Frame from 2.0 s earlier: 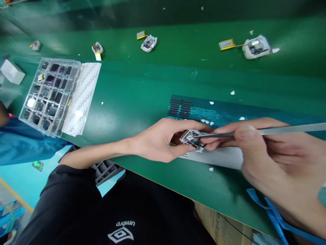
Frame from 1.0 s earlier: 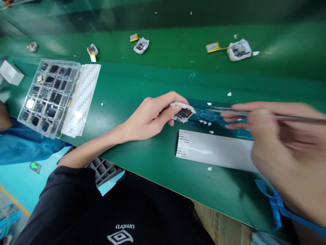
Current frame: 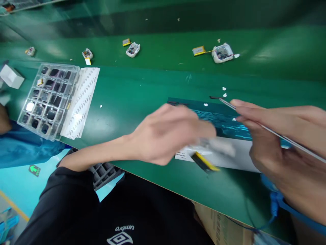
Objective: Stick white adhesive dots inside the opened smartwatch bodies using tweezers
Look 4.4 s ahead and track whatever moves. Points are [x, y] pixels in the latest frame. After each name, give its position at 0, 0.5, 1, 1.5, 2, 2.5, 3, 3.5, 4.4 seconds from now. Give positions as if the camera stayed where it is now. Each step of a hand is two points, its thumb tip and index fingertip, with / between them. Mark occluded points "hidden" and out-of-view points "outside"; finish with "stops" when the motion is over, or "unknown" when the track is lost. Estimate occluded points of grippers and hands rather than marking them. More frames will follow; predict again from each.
metal tweezers: [267, 129] [240, 150] [217, 167] [218, 170] [217, 162] [219, 160] [220, 168] [223, 172] [249, 147]
opened white smartwatch body with battery: [209, 146] [183, 109] [173, 110] [175, 113] [180, 110] [178, 105] [125, 48] [109, 50] [109, 50]
opened white smartwatch body with battery: [133, 50] [133, 50] [133, 50] [133, 50] [133, 50] [133, 50] [119, 50] [112, 50] hidden
left hand: [189, 131]/[208, 134] [187, 110]/[176, 110] [179, 113]/[159, 116] [192, 115]/[161, 120] [192, 115]/[174, 111] [185, 114]/[176, 105] [130, 51]/[128, 46] [120, 51]/[111, 47] [212, 139]/[208, 136]

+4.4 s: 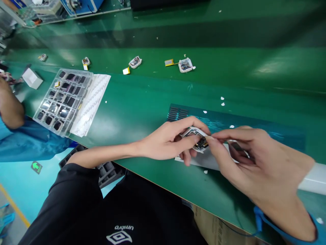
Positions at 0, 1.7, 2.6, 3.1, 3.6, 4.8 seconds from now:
metal tweezers: [239, 150] [247, 159] [214, 158] [225, 150] [252, 150] [223, 128]
opened white smartwatch body with battery: [196, 139] [181, 127] [176, 125] [179, 131] [185, 132] [178, 136]
left hand: [207, 141]/[205, 139] [195, 138]/[201, 135] [191, 142]/[191, 131] [192, 144]/[187, 141] [196, 150]/[191, 149] [176, 141]/[173, 139]
right hand: [205, 135]/[212, 135] [211, 141]/[203, 126] [206, 148]/[200, 126] [197, 138]/[191, 134] [253, 125]/[213, 145] [204, 124]/[198, 140]

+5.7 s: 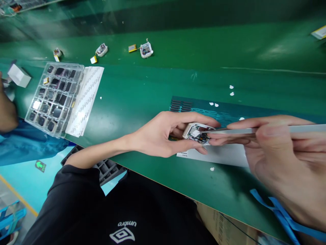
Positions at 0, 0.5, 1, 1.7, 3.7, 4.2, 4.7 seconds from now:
metal tweezers: [265, 130] [263, 130] [272, 112] [231, 110] [217, 163] [226, 153] hidden
opened white smartwatch body with battery: [198, 133] [197, 135] [190, 116] [182, 115] [179, 103] [176, 100] [170, 89]
left hand: [208, 148]/[221, 134] [207, 149]/[217, 135] [188, 117]/[204, 116] [179, 113]/[184, 111] [204, 100]/[175, 108] [184, 101]/[181, 93] [171, 91]/[171, 82]
right hand: [254, 120]/[228, 135] [245, 117]/[223, 133] [266, 108]/[234, 104] [212, 107]/[201, 104] [211, 146]/[195, 129] [206, 136]/[206, 123] unknown

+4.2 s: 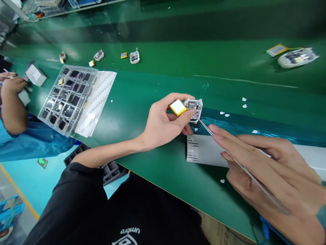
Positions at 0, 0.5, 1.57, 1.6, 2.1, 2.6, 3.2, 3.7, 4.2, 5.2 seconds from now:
metal tweezers: [242, 167] hidden [264, 186] [278, 193] [263, 164] [248, 168] [222, 171] [252, 165] [247, 175] [224, 177]
opened white smartwatch body with battery: [193, 110] [185, 98] [149, 63] stops
opened white smartwatch body with battery: [134, 57] [134, 57] [134, 61] [138, 57] [220, 148] [205, 142] [195, 141] [204, 146] [208, 151] [200, 149]
left hand: [198, 110]/[195, 102] [184, 100]/[184, 91] [144, 61]/[139, 60] [148, 59]/[142, 58] [246, 141]/[216, 133] [214, 139]/[217, 136] [202, 137]/[209, 138] [203, 145]/[211, 145] [209, 146]/[217, 149] [207, 152]/[203, 153]

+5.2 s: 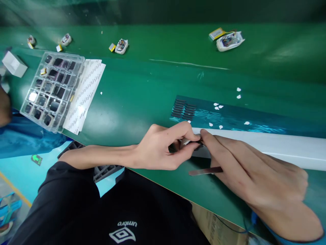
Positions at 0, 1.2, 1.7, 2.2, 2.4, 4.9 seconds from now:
metal tweezers: [213, 170] [248, 133] [237, 129] [238, 128] [240, 130] [274, 136]
opened white smartwatch body with battery: [190, 142] [181, 146] [180, 146] [180, 145] [179, 145] [193, 131]
left hand: [197, 145]/[193, 145] [178, 144]/[179, 143] [178, 143]/[178, 143] [178, 143]/[180, 142] [178, 142]/[182, 141] [189, 126]/[202, 123]
right hand: [202, 150]/[203, 128] [215, 117]/[206, 134] [209, 121]/[202, 137] [207, 121]/[197, 137] [206, 123]/[198, 140] [268, 125]/[232, 127]

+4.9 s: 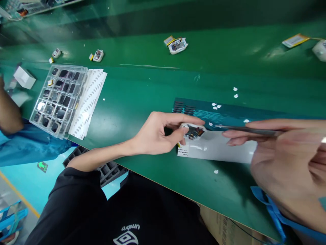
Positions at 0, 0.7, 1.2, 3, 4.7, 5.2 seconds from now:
metal tweezers: [270, 133] [239, 117] [245, 122] [225, 175] [224, 169] [231, 162]
opened white smartwatch body with battery: [193, 132] [188, 116] [196, 124] [187, 109] [187, 114] [188, 110]
left hand: [189, 127]/[202, 124] [180, 117]/[186, 114] [189, 121]/[195, 120] [188, 115]/[173, 114] [191, 119]/[172, 119] [193, 115]/[173, 113]
right hand: [263, 123]/[230, 127] [219, 115]/[205, 113] [219, 111]/[209, 104] [214, 153]/[200, 139] [206, 148]/[198, 136] [209, 142]/[200, 128]

